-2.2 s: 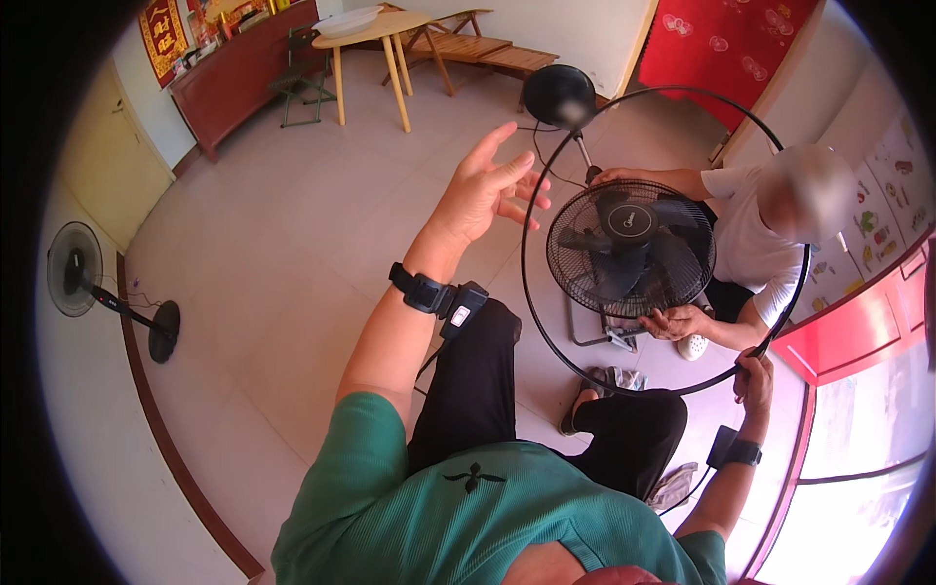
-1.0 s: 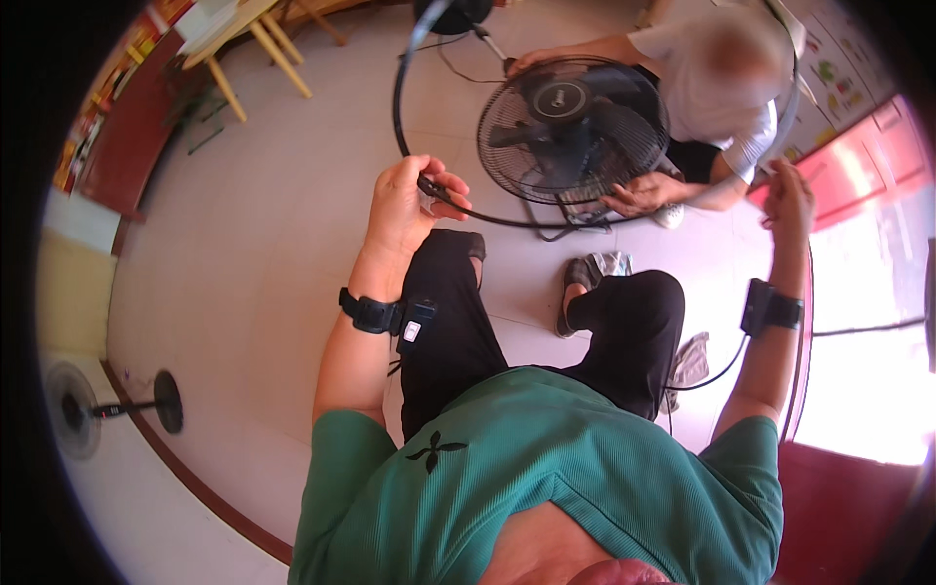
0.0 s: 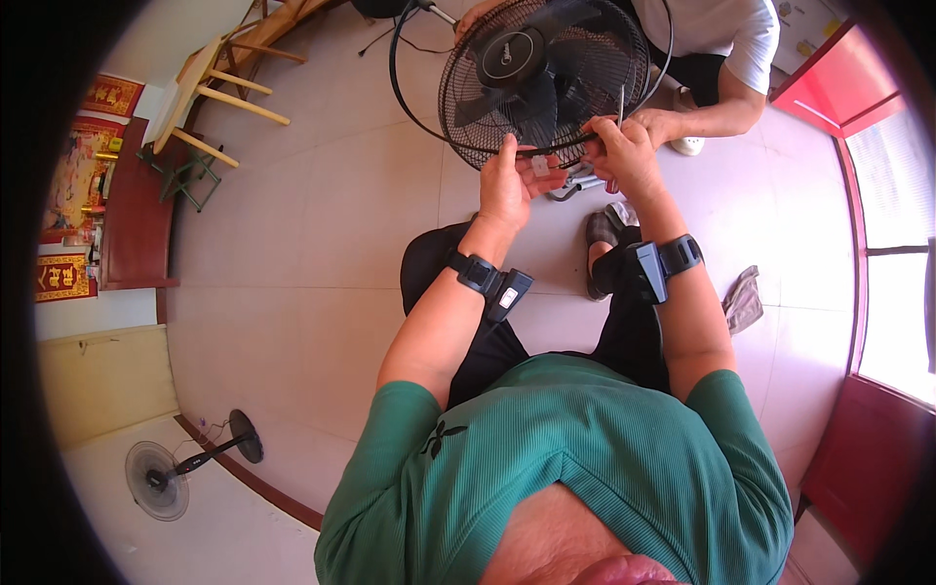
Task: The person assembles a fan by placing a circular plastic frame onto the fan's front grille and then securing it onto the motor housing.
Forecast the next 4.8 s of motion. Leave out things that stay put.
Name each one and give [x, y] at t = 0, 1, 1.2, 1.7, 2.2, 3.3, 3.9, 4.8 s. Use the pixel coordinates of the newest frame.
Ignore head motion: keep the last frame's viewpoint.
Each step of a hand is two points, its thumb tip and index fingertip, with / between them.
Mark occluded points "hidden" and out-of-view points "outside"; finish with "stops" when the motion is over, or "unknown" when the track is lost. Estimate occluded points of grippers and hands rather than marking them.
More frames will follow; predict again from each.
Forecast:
black plastic retaining ring: [529, 56] [506, 30] [375, 58] [431, 21] [509, 58] [532, 77] stops
red-handled screwdriver: [619, 124] [584, 149] [518, 190] [632, 141] [669, 124] [667, 91] [669, 79] [663, 75]
left hand: [512, 138]/[534, 150] [520, 152]/[472, 108] [278, 168]/[361, 89] [264, 179]/[276, 201] [390, 137]/[406, 146] [452, 141]/[461, 154] [455, 143]/[472, 153] [450, 144]/[475, 157]
right hand: [604, 151]/[598, 154] [568, 151]/[578, 143] [526, 183]/[532, 178] [622, 152]/[630, 139] [634, 118]/[640, 125] [640, 94]/[659, 109] [654, 77]/[674, 94] [654, 75]/[663, 82]

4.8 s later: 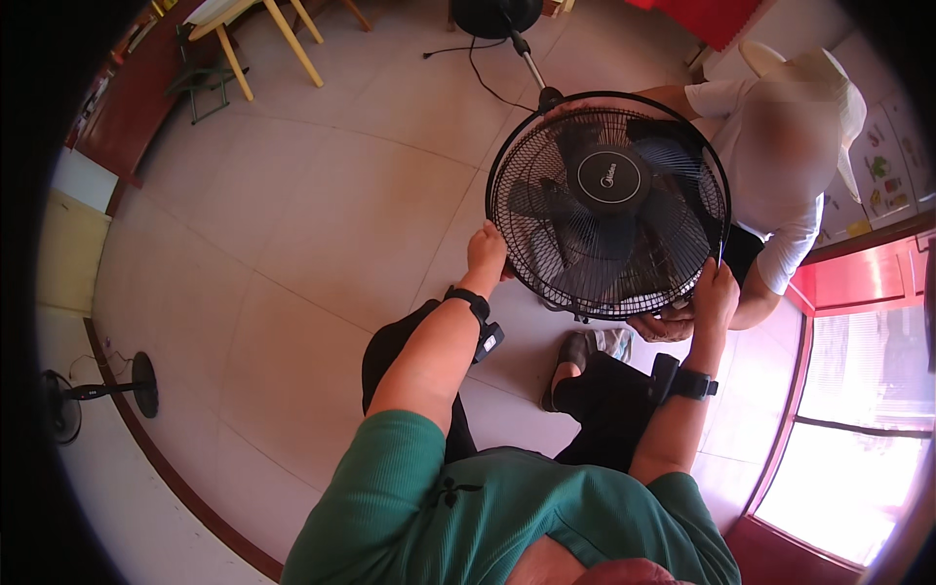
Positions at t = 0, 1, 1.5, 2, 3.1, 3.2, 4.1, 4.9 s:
black pedestal fan with Midea grille: [608, 205] [608, 205] [605, 211] [616, 217] [615, 218] [615, 219] [612, 223] [600, 214]
red-handled screwdriver: [718, 260] [723, 255] [725, 272] [709, 279] [708, 301] [710, 302] [701, 306] [716, 355]
left hand: [489, 218]/[505, 242] [487, 222]/[506, 233] [487, 226]/[505, 230] [491, 227]/[508, 226] [471, 215]/[477, 227] [473, 215]/[477, 229] [485, 235]/[494, 244] [484, 226]/[497, 232]
right hand: [712, 259]/[713, 264] [714, 253]/[716, 242] [712, 272]/[716, 259] [706, 278]/[712, 273] [699, 279]/[696, 286] [698, 279]/[696, 285] [694, 280]/[686, 299] [721, 326]/[710, 338]

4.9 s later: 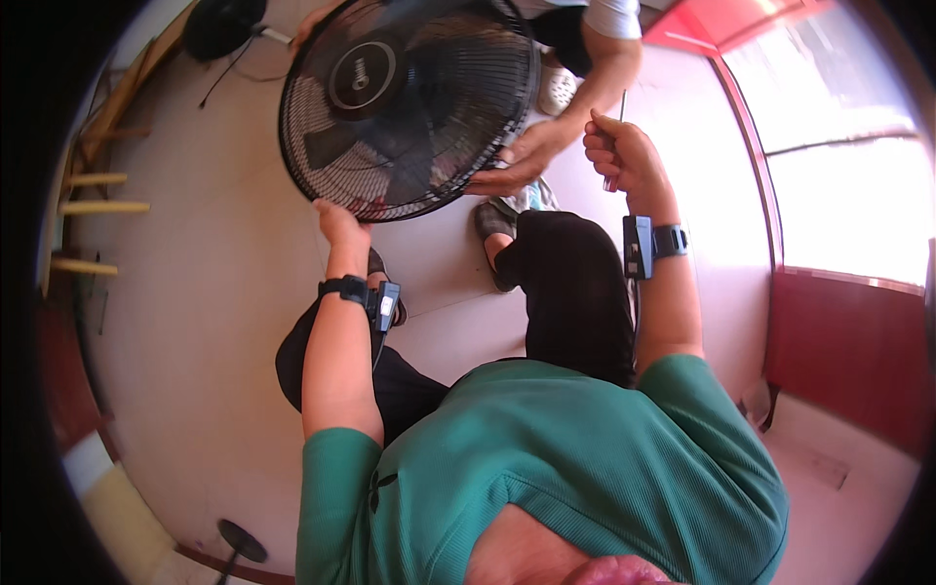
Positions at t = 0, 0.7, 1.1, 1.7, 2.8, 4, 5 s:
black plastic retaining ring: [407, 99] [365, 104] [371, 100] [363, 96] [355, 87] [350, 85] [358, 89]
black pedestal fan with Midea grille: [407, 99] [365, 104] [370, 100] [363, 96] [354, 87] [343, 71] [354, 86]
red-handled screwdriver: [616, 143] [576, 242] [597, 252] [560, 242] stops
white and teal cloth: [531, 196] [531, 196] [531, 196] [532, 193] [625, 263] stops
left hand: [315, 199]/[335, 190] [299, 200]/[318, 193] [297, 189]/[311, 182] [299, 193]/[315, 184] [290, 197]/[315, 209] [281, 189]/[300, 216] [286, 183]/[299, 209]
right hand: [596, 112]/[592, 131] [566, 229]/[557, 228] [589, 244]/[586, 230] [524, 219]/[535, 197] [547, 234]/[544, 224] [516, 215]/[509, 202] [559, 251]/[558, 244]

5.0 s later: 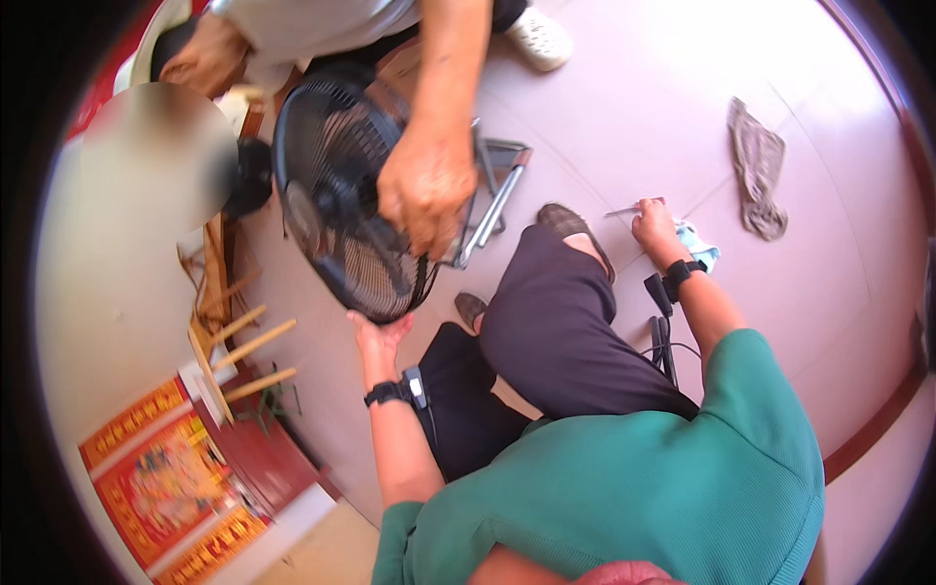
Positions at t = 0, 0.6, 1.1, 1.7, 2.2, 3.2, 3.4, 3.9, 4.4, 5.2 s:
black plastic retaining ring: [352, 200] [374, 189] [341, 222] [359, 217] [357, 218] [373, 193] [377, 189] [383, 185] [386, 184] [381, 192]
black pedestal fan with Midea grille: [348, 200] [374, 189] [341, 222] [359, 217] [357, 218] [373, 193] [377, 189] [383, 185] [386, 184] [381, 192]
left hand: [349, 311]/[379, 311] [362, 306]/[397, 288] [360, 299]/[402, 281] [373, 282]/[403, 268] [352, 280]/[352, 261] [334, 291]/[344, 280] [341, 294]/[353, 273] [346, 290]/[363, 271] stops
right hand: [642, 217]/[640, 206] [464, 225]/[481, 225] [447, 207]/[473, 221] [467, 199]/[474, 195] [473, 198]/[486, 202] [383, 48]/[417, 64] [393, 36]/[418, 52] [395, 31]/[413, 39] [400, 34]/[411, 29] [389, 34]/[405, 48]

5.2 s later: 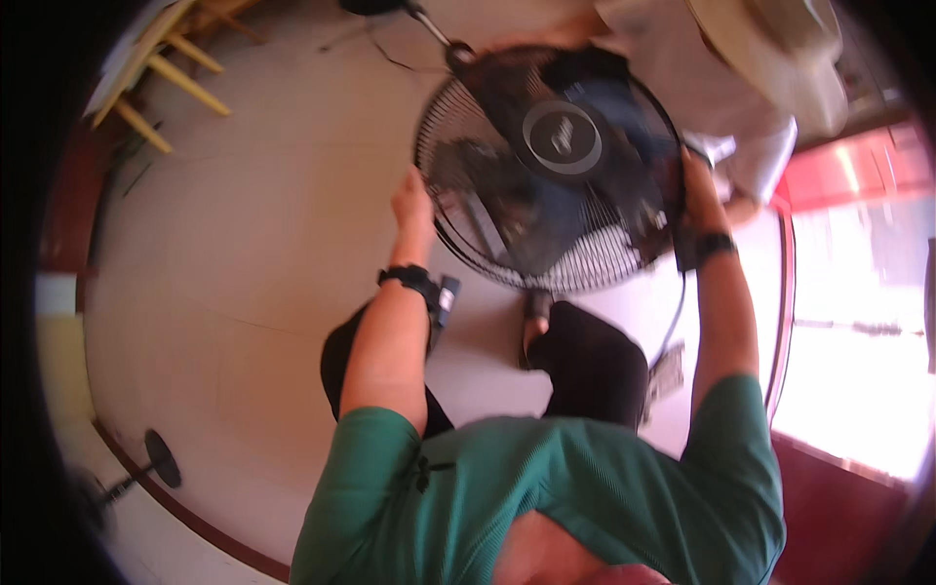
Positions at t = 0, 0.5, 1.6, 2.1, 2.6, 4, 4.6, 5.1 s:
left hand: [408, 167]/[425, 175] [401, 163]/[417, 167] [396, 157]/[401, 163] [394, 163]/[396, 168] [401, 167]/[406, 166] [464, 254]/[478, 255] [464, 253]/[473, 252] [458, 248]/[462, 240]
right hand: [681, 146]/[671, 159] [705, 207]/[699, 206] [634, 249]/[619, 254] [645, 256]/[623, 264] [639, 251]/[625, 267] [632, 256]/[620, 271] stops

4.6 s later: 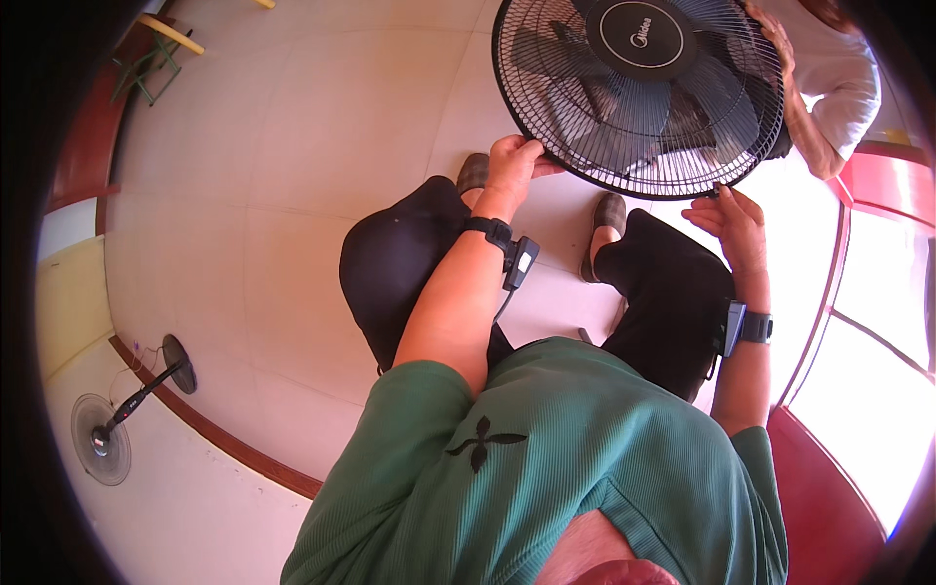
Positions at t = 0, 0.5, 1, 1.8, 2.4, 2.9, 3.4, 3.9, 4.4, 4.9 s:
black plastic retaining ring: [638, 73] [643, 73] [640, 65] [635, 61] [638, 60] [642, 59] [645, 62] stops
black pedestal fan with Midea grille: [638, 73] [643, 73] [640, 65] [635, 61] [638, 60] [642, 59] [645, 62] stops
left hand: [542, 143]/[552, 144] [533, 138]/[538, 132] [505, 131]/[530, 119] [503, 106]/[521, 108] [494, 93]/[514, 101] [495, 84]/[509, 94] [501, 87]/[516, 99] [504, 88]/[516, 99] [514, 80]/[535, 90] [542, 73]/[556, 94]
right hand: [725, 187]/[709, 199] [722, 189]/[706, 195] [709, 190]/[696, 200] [697, 139]/[698, 162] [718, 135]/[709, 147] [741, 134]/[726, 125] [748, 134]/[738, 128] [753, 135]/[742, 136] [748, 132]/[736, 132] [765, 145]/[751, 143]

